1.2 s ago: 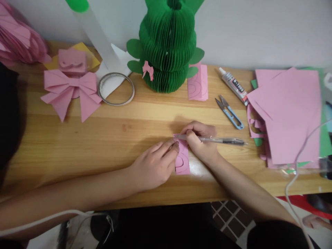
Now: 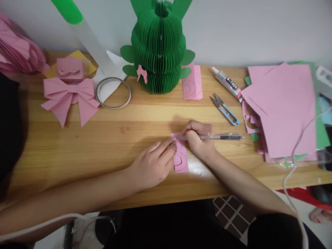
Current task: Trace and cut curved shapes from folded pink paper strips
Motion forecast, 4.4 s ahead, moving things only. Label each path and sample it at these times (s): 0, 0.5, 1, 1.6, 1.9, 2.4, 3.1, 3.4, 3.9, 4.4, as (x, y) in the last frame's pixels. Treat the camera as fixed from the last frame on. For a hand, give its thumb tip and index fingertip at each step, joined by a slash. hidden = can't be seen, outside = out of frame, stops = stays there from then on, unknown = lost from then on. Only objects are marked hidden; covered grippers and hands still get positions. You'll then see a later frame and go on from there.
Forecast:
clear ballpoint pen: (210, 137) (210, 137) (210, 137) (210, 137) (210, 137) (211, 136) (212, 136) (213, 135) (233, 134) (219, 150)
right hand: (189, 131)/(185, 139) (189, 132)/(184, 139) (189, 132)/(185, 140) (189, 133)/(186, 141) (189, 133)/(186, 141) (190, 133)/(188, 142) (190, 134)/(191, 143) (191, 133)/(192, 142) (214, 115)/(199, 128) (196, 141)/(190, 146)

